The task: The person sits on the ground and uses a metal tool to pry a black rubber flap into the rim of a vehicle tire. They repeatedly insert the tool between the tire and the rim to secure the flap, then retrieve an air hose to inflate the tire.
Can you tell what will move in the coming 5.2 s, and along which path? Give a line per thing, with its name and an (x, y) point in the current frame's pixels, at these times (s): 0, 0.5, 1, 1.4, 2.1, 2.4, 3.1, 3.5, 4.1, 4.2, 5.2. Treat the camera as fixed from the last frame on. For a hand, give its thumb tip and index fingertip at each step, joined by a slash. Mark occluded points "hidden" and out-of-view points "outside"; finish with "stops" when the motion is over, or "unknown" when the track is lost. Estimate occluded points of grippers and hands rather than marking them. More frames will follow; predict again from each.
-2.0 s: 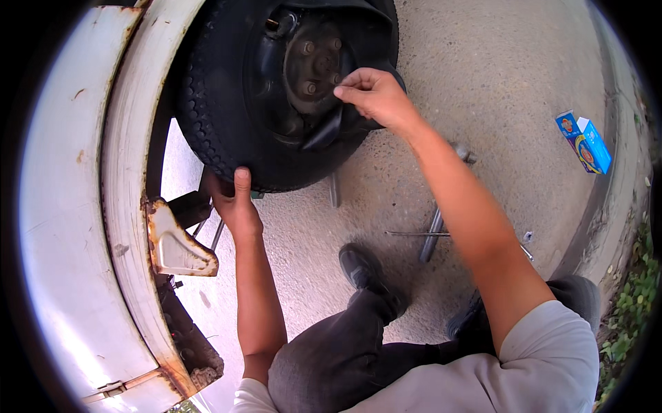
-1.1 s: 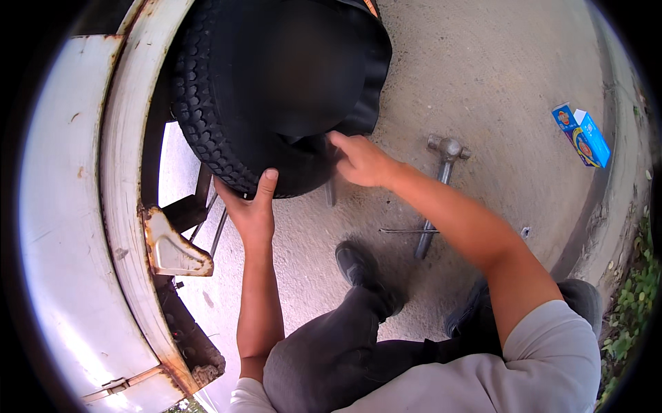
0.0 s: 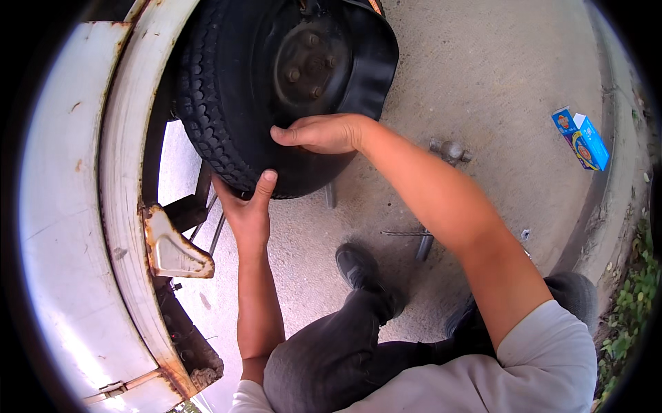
black rubber flap: (370, 74) (371, 87) (362, 79) (363, 116) (362, 104) (369, 89) (371, 119) (366, 122) (349, 121) (347, 122) (355, 130)
left hand: (272, 169)/(225, 154) (260, 165)/(221, 153) (261, 174)/(223, 159) (360, 185)/(350, 151) (346, 136)/(329, 141) (352, 145)/(326, 129) (337, 167)/(325, 152) (358, 148)/(335, 147) (346, 134)/(324, 141) (343, 136)/(321, 141) (355, 160)/(337, 152)
right hand: (275, 126)/(281, 146) (330, 152)/(326, 147) (312, 153)/(313, 155) (387, 138)/(384, 127) (365, 142)/(362, 122) (373, 137)/(354, 107) (347, 178)/(344, 157) (377, 109)/(367, 97) (369, 125)/(363, 121) (369, 129)/(364, 125) (370, 138)/(360, 133)

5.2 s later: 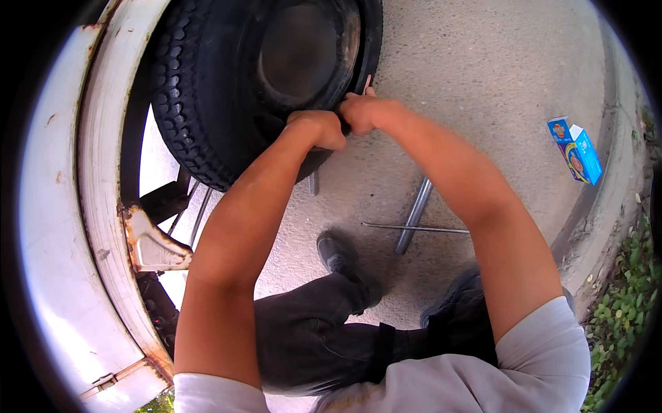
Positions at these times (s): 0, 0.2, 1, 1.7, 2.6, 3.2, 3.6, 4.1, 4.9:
black tire on steel wheel: (274, 64) (276, 69) (275, 57) (277, 52) (288, 51) (284, 54) (285, 53) (277, 59) (283, 57)
black rubber flap: (341, 120) (344, 121) (343, 103) (332, 108) (313, 123) (339, 111) (346, 111) (343, 118) (330, 118)
left hand: (340, 150)/(322, 140) (343, 148)/(326, 137) (339, 124)/(328, 121) (310, 120)/(304, 117) (293, 148)/(292, 118) (308, 151)/(301, 126) (332, 146)/(320, 133) (328, 144)/(323, 139) (326, 161)/(315, 148)
right hand: (357, 128)/(348, 121) (353, 122)/(345, 118) (344, 101)/(343, 98) (338, 111)/(340, 104) (318, 127)/(332, 123) (365, 116)/(354, 99) (362, 119)/(347, 106) (359, 121)/(353, 116) (343, 117)/(338, 109)

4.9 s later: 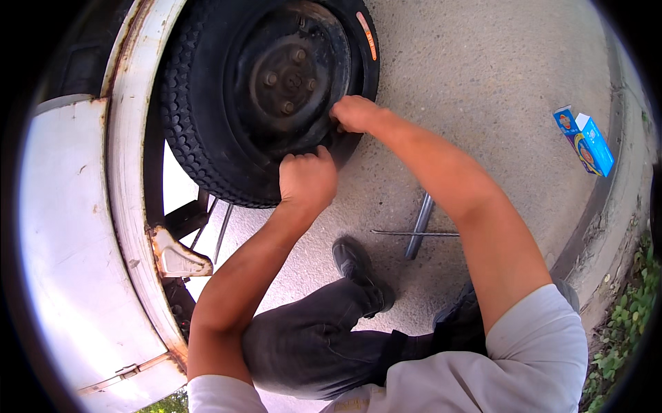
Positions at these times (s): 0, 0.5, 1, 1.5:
left hand: (330, 175)/(317, 164) (329, 167)/(323, 159) (339, 170)/(323, 153) (348, 170)/(329, 155)
right hand: (346, 130)/(341, 123) (342, 150)/(329, 135) (356, 140)/(347, 128) (352, 142)/(347, 132)

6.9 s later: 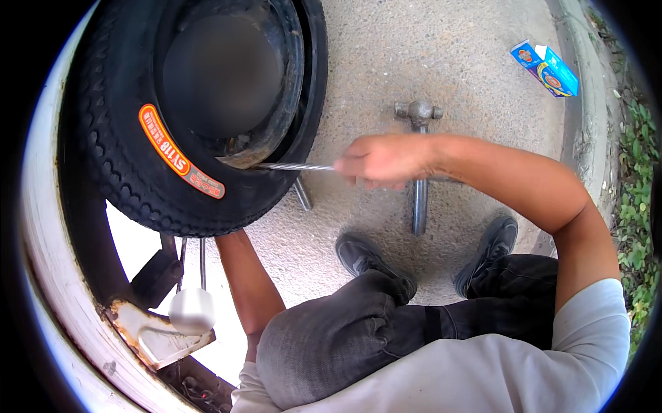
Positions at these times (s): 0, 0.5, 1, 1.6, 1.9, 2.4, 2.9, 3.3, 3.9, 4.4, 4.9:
black tire on steel wheel: hidden hidden (215, 79) (211, 88) (213, 86) (214, 78) (216, 88) (213, 92) (212, 88) (211, 93) (202, 84)
long twisted metal pry bar: (354, 170) (334, 217) (312, 224) (284, 236) (269, 217) (298, 203) (369, 53) (328, 22) (365, 146) (334, 190) (305, 220)
right hand: (335, 165)/(356, 183) (322, 210)/(332, 233) (308, 223)/(314, 244) (286, 234)/(293, 258) (270, 223)/(280, 240) (292, 209)/(302, 214) (346, 73)/(360, 64) (314, 63)/(322, 52) (356, 148)/(374, 152) (325, 182)/(336, 195) (303, 225)/(315, 237)

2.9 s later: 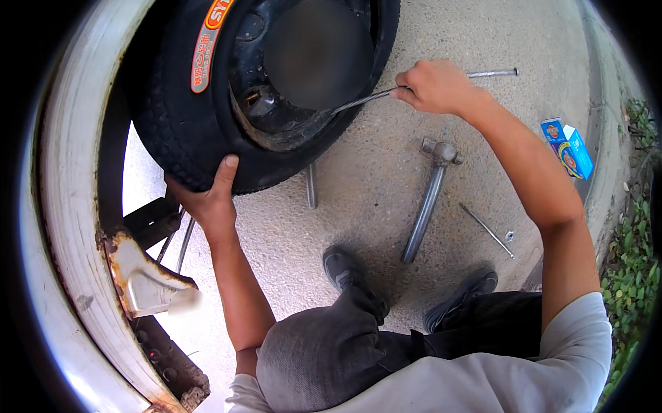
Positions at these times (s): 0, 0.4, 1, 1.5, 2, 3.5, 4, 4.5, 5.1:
long twisted metal pry bar: (419, 85) (393, 44) (382, 166) (341, 197) (308, 216) (380, 162) (398, 68) (405, 170) (336, 216)
left hand: (233, 155)/(177, 151) (233, 156)/(180, 152) (224, 146)/(164, 145) (250, 167)/(184, 176) (243, 162)/(176, 167) (227, 157)/(185, 143) (231, 159)/(191, 144) (225, 149)/(177, 143) (245, 165)/(181, 167)
right hand: (392, 96)/(407, 92) (367, 77)/(377, 69) (375, 166)/(388, 174) (335, 188)/(340, 203) (305, 220)/(311, 235) (352, 158)/(367, 162) (370, 96)/(384, 84) (380, 162)/(395, 172) (327, 197)/(328, 210)

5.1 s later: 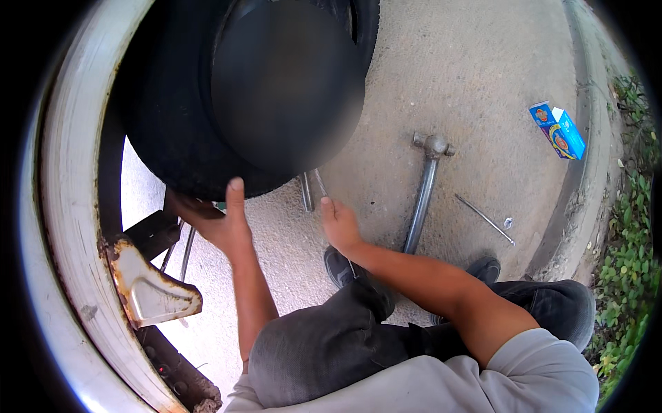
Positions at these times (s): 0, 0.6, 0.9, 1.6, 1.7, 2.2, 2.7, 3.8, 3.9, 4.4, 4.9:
black tire on steel wheel: (257, 70) (255, 70) (258, 69) (256, 72) (254, 73) (256, 72) (257, 73) (258, 63) (257, 59) (263, 57) (258, 66)
long twisted metal pry bar: (333, 217) (274, 225) (316, 197) (374, 77) (387, 95) (404, 167) (312, 234) (320, 215) (322, 209) (320, 215) (312, 221)
left hand: (238, 173)/(176, 180) (229, 162)/(172, 163) (218, 157)/(171, 157) (228, 167)/(181, 168) (227, 166)/(181, 167) (227, 164)/(172, 166) (221, 149)/(159, 159) (206, 147)/(147, 158) (207, 135)/(135, 147) (185, 93)/(118, 125) (249, 187)/(201, 189)
right hand: (323, 199)/(324, 211) (273, 228)/(277, 248) (304, 199)/(313, 203) (352, 103)/(361, 95) (360, 115)/(372, 107) (410, 172)/(431, 186) (309, 250)/(311, 262) (316, 236)/(325, 247) (319, 233)/(329, 246) (317, 237)/(325, 248) (310, 250)/(320, 259)

